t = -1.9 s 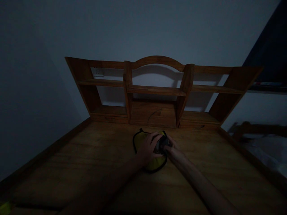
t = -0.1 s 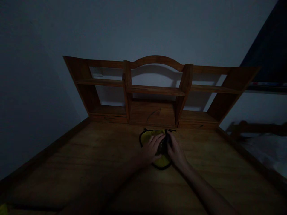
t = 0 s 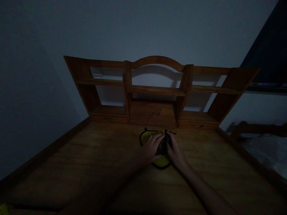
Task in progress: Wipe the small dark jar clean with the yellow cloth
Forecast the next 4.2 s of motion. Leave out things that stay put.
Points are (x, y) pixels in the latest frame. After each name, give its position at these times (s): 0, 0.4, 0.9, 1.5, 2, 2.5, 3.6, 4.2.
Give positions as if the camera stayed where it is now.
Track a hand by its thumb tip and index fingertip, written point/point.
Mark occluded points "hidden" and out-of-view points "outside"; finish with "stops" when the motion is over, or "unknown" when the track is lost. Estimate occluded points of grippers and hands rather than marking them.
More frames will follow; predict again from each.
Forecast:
small dark glass jar: (161, 146) (161, 146) (160, 145) (159, 145) (160, 145) (160, 145) (159, 146) (156, 140)
left hand: (161, 155)/(165, 136) (162, 156)/(163, 137) (164, 154)/(160, 135) (164, 154)/(160, 135) (162, 157)/(161, 136) (162, 157)/(161, 136) (164, 156)/(160, 135) (162, 149)/(154, 131)
right hand: (168, 143)/(166, 132) (167, 142)/(166, 133) (164, 141)/(164, 133) (163, 146)/(161, 136) (163, 144)/(162, 135) (163, 143)/(162, 134) (165, 141)/(164, 137) (165, 138)/(160, 136)

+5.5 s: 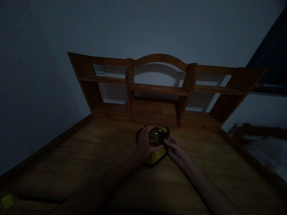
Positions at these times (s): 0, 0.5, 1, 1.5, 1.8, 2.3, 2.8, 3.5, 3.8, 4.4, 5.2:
small dark glass jar: (156, 137) (155, 137) (155, 136) (156, 137) (156, 137) (155, 136) (157, 138) (162, 145) stops
left hand: (161, 146)/(154, 128) (162, 145)/(153, 128) (162, 145)/(153, 128) (161, 145)/(153, 128) (162, 145)/(153, 128) (162, 144)/(152, 127) (162, 147)/(156, 129) (166, 154)/(165, 135) (164, 154)/(164, 133) (163, 151)/(161, 134) (165, 154)/(165, 135)

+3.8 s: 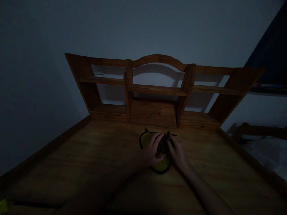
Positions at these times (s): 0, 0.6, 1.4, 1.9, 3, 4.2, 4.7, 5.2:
small dark glass jar: (161, 146) (160, 145) (160, 146) (158, 142) (158, 143) (158, 144) (158, 141) (155, 138)
yellow cloth with black trim: (157, 153) (154, 147) (152, 146) hidden (153, 147) (153, 146) (154, 145) (152, 147)
left hand: (164, 155)/(163, 133) (162, 152)/(161, 135) (165, 155)/(165, 135) (163, 150)/(159, 133) (162, 150)/(159, 133) (161, 151)/(163, 136) (161, 147)/(157, 131) (159, 144)/(153, 130)

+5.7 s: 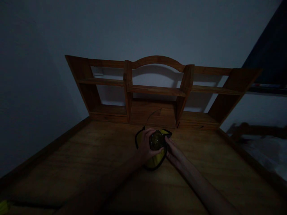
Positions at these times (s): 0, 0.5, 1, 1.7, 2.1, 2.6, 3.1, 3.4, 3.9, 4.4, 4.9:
small dark glass jar: (156, 141) (154, 138) (155, 141) (155, 138) (159, 145) (158, 146) (157, 142) (158, 144) (160, 147) (158, 142) (156, 141)
left hand: (162, 147)/(155, 131) (160, 145)/(152, 130) (162, 148)/(154, 131) (161, 146)/(154, 130) (161, 152)/(161, 136) (161, 153)/(161, 136) (161, 148)/(157, 133) (161, 151)/(160, 134) (164, 155)/(162, 136) (164, 151)/(157, 133) (162, 148)/(154, 131)
right hand: (165, 137)/(160, 136) (163, 141)/(160, 136) (164, 138)/(161, 135) (163, 140)/(160, 135) (160, 145)/(161, 134) (162, 141)/(160, 139) unknown

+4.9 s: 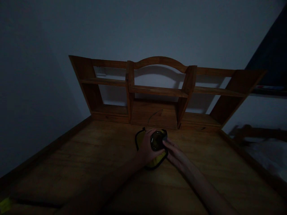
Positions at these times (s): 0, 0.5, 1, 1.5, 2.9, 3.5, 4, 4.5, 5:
small dark glass jar: (157, 142) (157, 139) (157, 141) (159, 145) (158, 142) (159, 147) (158, 145) (160, 149) (160, 146)
yellow cloth with black trim: (152, 150) (153, 148) (153, 149) (153, 149) (154, 151) (154, 154) stops
left hand: (163, 149)/(156, 132) (164, 147)/(154, 130) (163, 148)/(155, 131) (164, 152)/(162, 136) (162, 149)/(159, 133) (161, 153)/(163, 137) stops

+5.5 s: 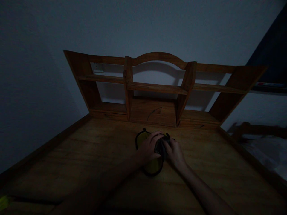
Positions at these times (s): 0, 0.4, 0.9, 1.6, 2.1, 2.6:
small dark glass jar: (158, 146) (156, 140) (157, 139) (159, 145) (158, 141) (161, 145)
left hand: (162, 153)/(163, 136) (160, 146)/(157, 130) (160, 147)/(157, 128) (162, 153)/(163, 134) (161, 149)/(159, 131) (163, 154)/(163, 136)

